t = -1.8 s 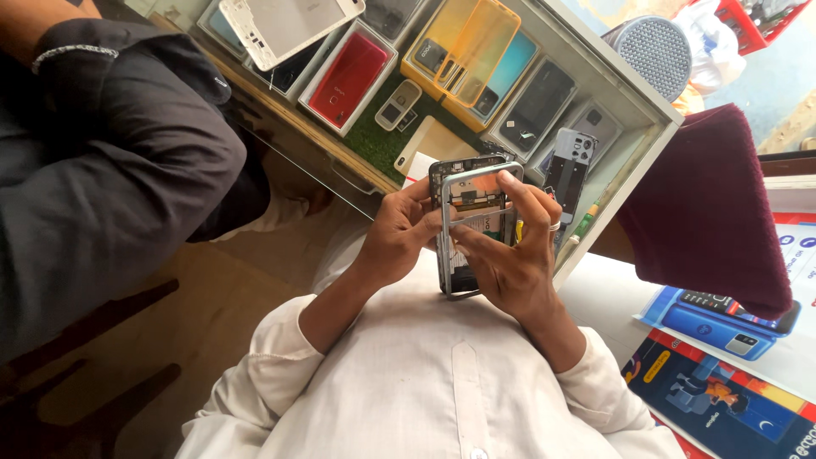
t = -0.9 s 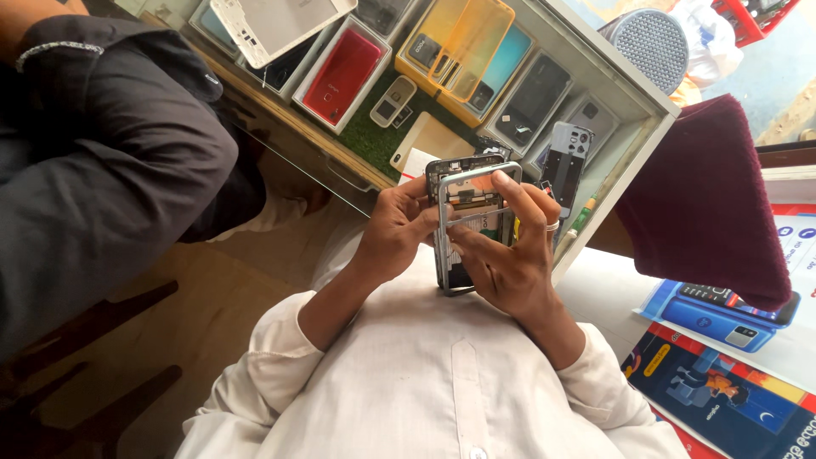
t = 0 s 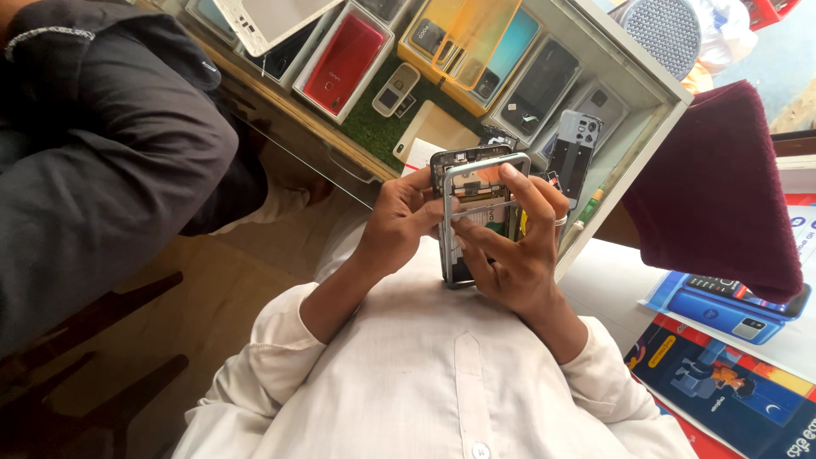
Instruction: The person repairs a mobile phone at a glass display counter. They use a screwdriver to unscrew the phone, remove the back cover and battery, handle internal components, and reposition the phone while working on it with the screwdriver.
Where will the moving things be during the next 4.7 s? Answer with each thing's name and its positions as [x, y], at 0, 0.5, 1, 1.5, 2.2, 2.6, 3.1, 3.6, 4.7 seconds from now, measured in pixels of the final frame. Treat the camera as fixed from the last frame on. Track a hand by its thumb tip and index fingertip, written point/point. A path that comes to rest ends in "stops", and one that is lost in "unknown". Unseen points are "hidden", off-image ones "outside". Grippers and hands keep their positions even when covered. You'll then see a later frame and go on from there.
opened smartphone with silver frame: [479, 217] [478, 216] [478, 212] [477, 210] [477, 215] [478, 216] [478, 216] [473, 212] [419, 179]
left hand: [451, 202]/[464, 179] [450, 202]/[464, 177] [448, 197]/[463, 176] [448, 195]/[465, 175] [447, 200]/[463, 174] [448, 205]/[464, 178] [449, 199]/[466, 180] [431, 188]/[460, 170] [416, 165]/[421, 124]
right hand: [459, 231]/[460, 223] [457, 232]/[457, 222] [458, 230]/[456, 219] [459, 226]/[457, 216] [460, 232]/[456, 219] [461, 236]/[458, 223] [459, 236]/[455, 225] [457, 233]/[454, 218] [515, 210]/[527, 190]

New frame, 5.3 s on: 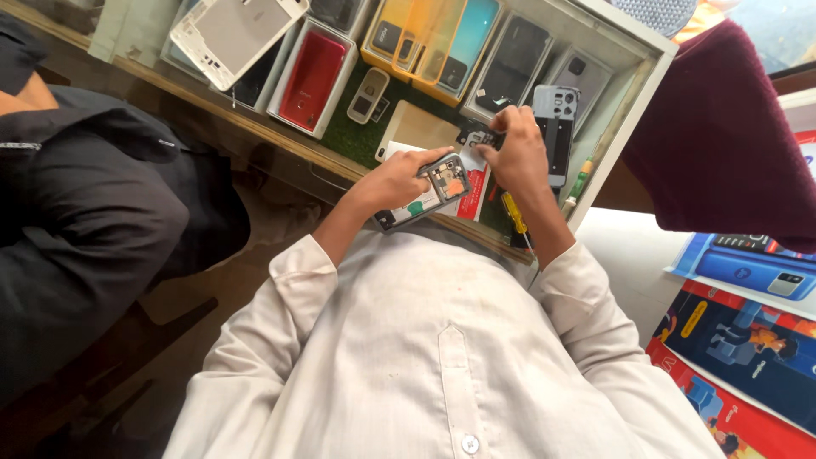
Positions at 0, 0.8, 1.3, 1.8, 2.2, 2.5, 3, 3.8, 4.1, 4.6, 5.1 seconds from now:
opened smartphone with silver frame: [422, 193] [433, 186] [428, 176] [428, 176] [431, 186] stops
black and grey motherboard cover plate: [476, 144] [504, 186] [476, 198] [473, 194] [499, 191] [504, 188] [501, 180] [457, 184] stops
left hand: [426, 179]/[453, 144] [440, 181]/[457, 153] [471, 178]/[474, 174] [466, 183]/[466, 183] [434, 224]/[431, 156] stops
right hand: [479, 145]/[495, 129] [511, 184]/[510, 181] [501, 182]/[492, 189] [496, 185]/[490, 182] [519, 186]/[519, 176] [525, 186]/[527, 172] [520, 176]/[520, 165] [486, 170]/[481, 167] [485, 180]/[487, 172] [465, 198]/[468, 180] [452, 204]/[465, 180]

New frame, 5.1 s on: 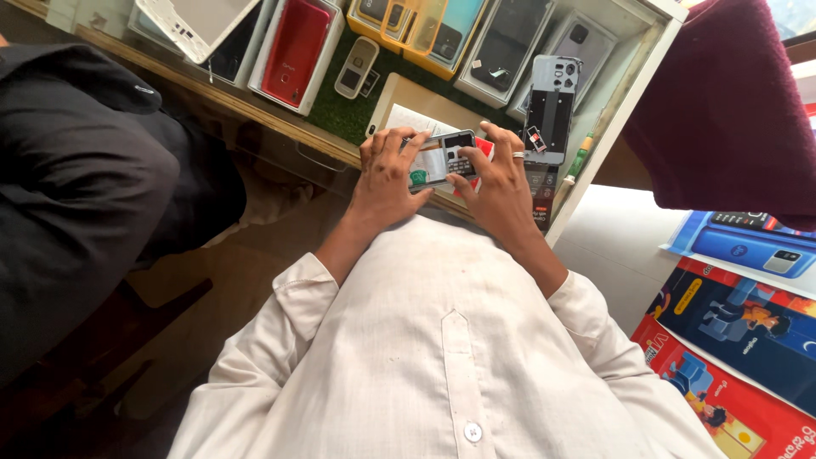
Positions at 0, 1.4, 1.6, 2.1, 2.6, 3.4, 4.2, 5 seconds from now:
green-handled screwdriver: [579, 159] [579, 159] [584, 156] [592, 148] [541, 115] [505, 141] [505, 143] [522, 154]
left hand: [430, 194]/[426, 133] [431, 189]/[429, 131] [424, 178]/[425, 144] [422, 168]/[426, 153] [422, 177]/[428, 163] [451, 140]/[464, 146] [428, 115]/[430, 128] [437, 129]/[443, 127]
right hand: [449, 179]/[462, 154] [525, 190]/[534, 183] [566, 159]/[583, 156] [580, 153]/[588, 137] [526, 115]/[535, 111] [468, 143]/[474, 143] [482, 150]/[489, 136] [492, 155]/[498, 145]

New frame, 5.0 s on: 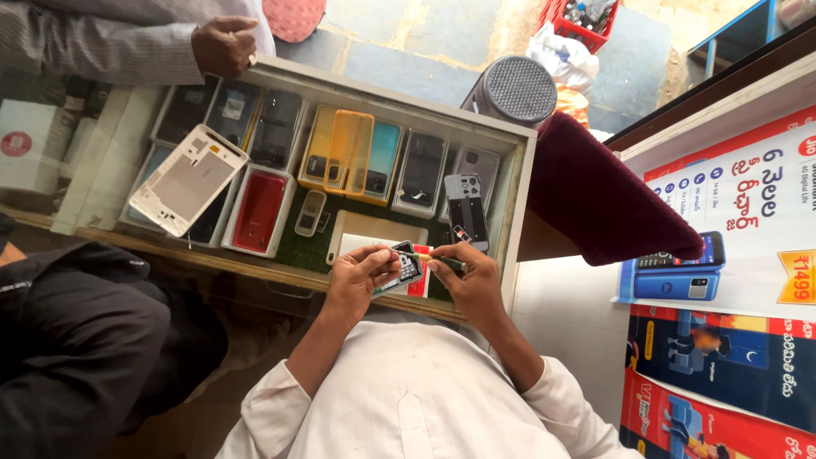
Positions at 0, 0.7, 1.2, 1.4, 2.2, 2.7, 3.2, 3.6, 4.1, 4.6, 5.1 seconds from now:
green-handled screwdriver: [441, 260] [450, 272] [448, 267] [449, 262] [419, 261] [416, 263] [414, 264] [412, 264] [403, 264] [405, 261] hidden
left hand: [383, 253]/[388, 250] [400, 278]/[405, 278] [394, 279]/[410, 283] [394, 279]/[398, 268] [416, 307]/[411, 258] [416, 308]/[412, 257] [416, 306]/[410, 257] [416, 306]/[409, 258] [409, 302]/[398, 251] [398, 297]/[381, 239] [397, 297]/[381, 241]
right hand: [430, 263]/[433, 254] [448, 274]/[457, 259] [443, 264]/[450, 247] [442, 259]/[448, 242] [413, 265]/[412, 246] [409, 266]/[408, 249] [408, 268]/[405, 254] [407, 270]/[404, 256] [402, 271]/[400, 258] [405, 264]/[418, 256] [403, 272]/[419, 260]

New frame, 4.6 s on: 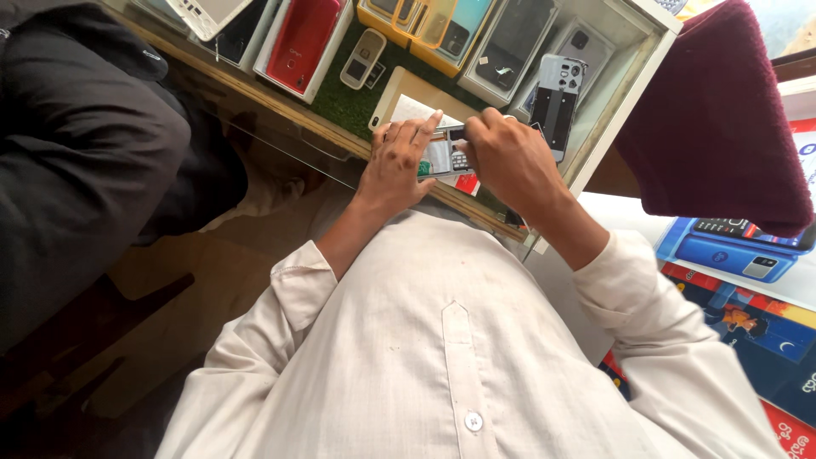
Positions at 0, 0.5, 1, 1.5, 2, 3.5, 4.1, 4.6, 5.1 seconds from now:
opened smartphone with silver frame: [431, 154] [430, 155] [429, 153] [429, 153] [434, 149] [434, 150] [467, 142] stops
green-handled screwdriver: [464, 144] hidden hidden hidden hidden hidden [591, 162] [582, 160] [584, 155]
left hand: [435, 184]/[439, 110] [434, 183]/[438, 113] [431, 179]/[438, 116] [433, 178]/[438, 118] [434, 175]/[439, 116] [434, 178]/[439, 115] outside unknown
right hand: [460, 148]/[478, 142] [454, 157]/[477, 148] [459, 156]/[472, 141] [465, 154]/[464, 140] [467, 152]/[467, 136] [462, 156]/[471, 148] [580, 154]/[591, 153] [574, 155]/[586, 153] [578, 149]/[589, 147]

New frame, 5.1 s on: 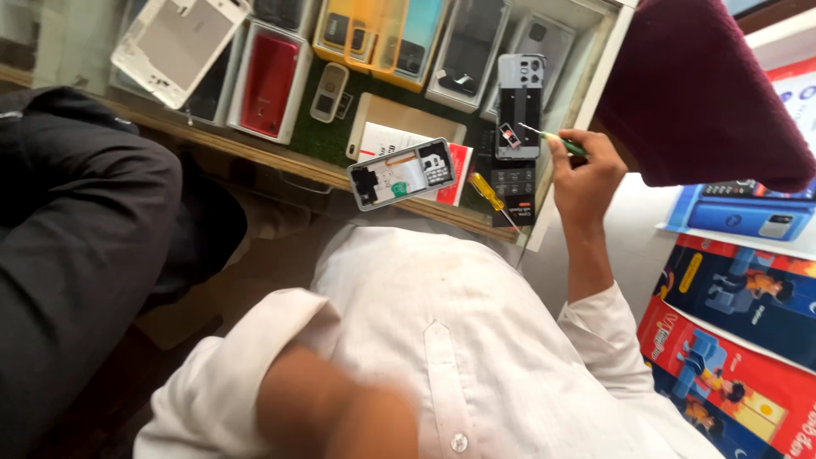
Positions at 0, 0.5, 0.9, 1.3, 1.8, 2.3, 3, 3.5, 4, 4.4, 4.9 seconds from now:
green-handled screwdriver: [560, 142] [543, 147] [525, 147] [519, 149] [513, 152] [515, 151] [519, 150] [521, 153] [514, 155] [492, 151] [479, 144]
right hand: [552, 137]/[563, 133] [533, 146]/[543, 138] [514, 147]/[523, 137] [511, 151]/[518, 140] [508, 154]/[514, 142] [509, 155]/[515, 142] [516, 153]/[520, 143] [527, 150]/[529, 146] [503, 153]/[507, 147] [479, 154]/[485, 145] [467, 149]/[471, 140]

